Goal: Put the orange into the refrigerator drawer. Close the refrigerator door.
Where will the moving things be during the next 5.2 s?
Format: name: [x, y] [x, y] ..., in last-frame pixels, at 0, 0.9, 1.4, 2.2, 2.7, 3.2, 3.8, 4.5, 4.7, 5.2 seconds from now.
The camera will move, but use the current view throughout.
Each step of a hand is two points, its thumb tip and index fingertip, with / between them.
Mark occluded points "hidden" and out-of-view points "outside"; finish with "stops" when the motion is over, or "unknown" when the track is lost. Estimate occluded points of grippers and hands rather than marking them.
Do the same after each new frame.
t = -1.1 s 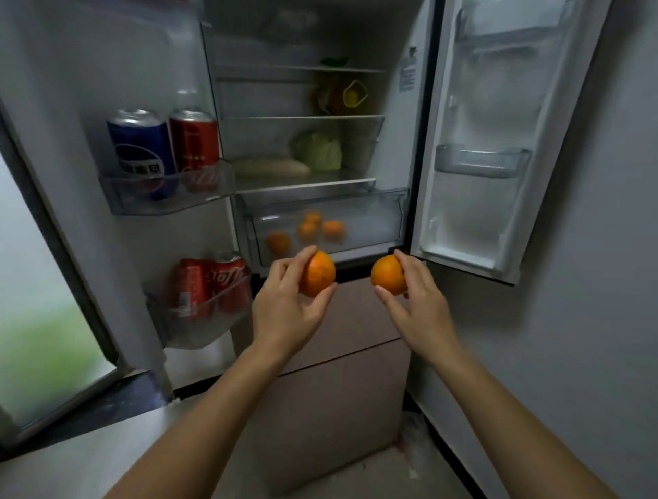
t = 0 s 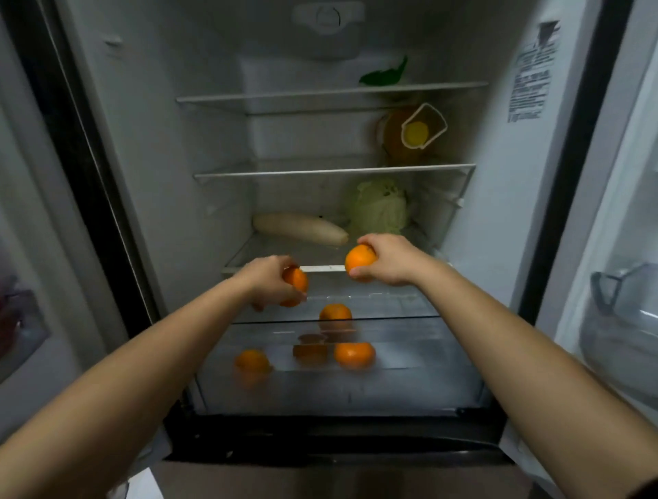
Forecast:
orange: [293, 285] [280, 338] hidden hidden hidden hidden hidden hidden hidden hidden
orange: [361, 260] [359, 288] [359, 288] [359, 288] [359, 288] [359, 288] [359, 288] [359, 288] [359, 288] hidden
clear plastic refrigerator drawer: [339, 362] [339, 362] [313, 364] [332, 323] [334, 302] [397, 314] stops
left refrigerator door with can shelves: [36, 278] [36, 278] [36, 278] [36, 278] [36, 278] [36, 278] [36, 278] outside outside [112, 359]
left hand: [304, 296]/[298, 267] [290, 312]/[289, 305] [298, 305]/[294, 294] [315, 330]/[298, 290] [312, 314]/[305, 272] [274, 365]/[260, 338] outside outside outside outside/[41, 477]
right hand: [348, 276]/[358, 242] [357, 305]/[360, 295] [374, 286]/[378, 275] [360, 322]/[388, 287] [359, 315]/[380, 272] [334, 351]/[351, 319] [59, 449]/[82, 391] outside outside outside/[286, 459]

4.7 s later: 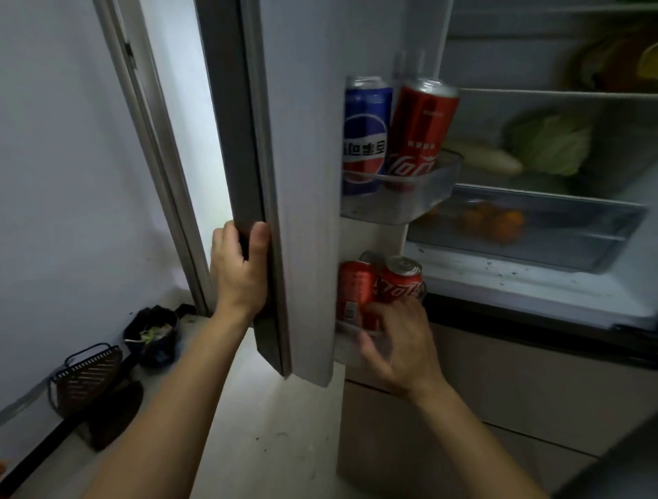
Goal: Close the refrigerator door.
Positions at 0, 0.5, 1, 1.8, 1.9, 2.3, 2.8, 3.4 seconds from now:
left refrigerator door with can shelves: [314, 180] [542, 180] [516, 126] [554, 114] [630, 111] stops
left hand: [258, 219]/[255, 239] [497, 265]/[448, 235] [480, 262]/[518, 209] [484, 258]/[519, 203] [507, 258]/[526, 208] outside outside [511, 265]/[518, 214]
right hand: [361, 328]/[367, 312] [527, 318]/[534, 286] [524, 297]/[528, 280] [545, 305]/[540, 285] [603, 303]/[593, 289] outside outside outside

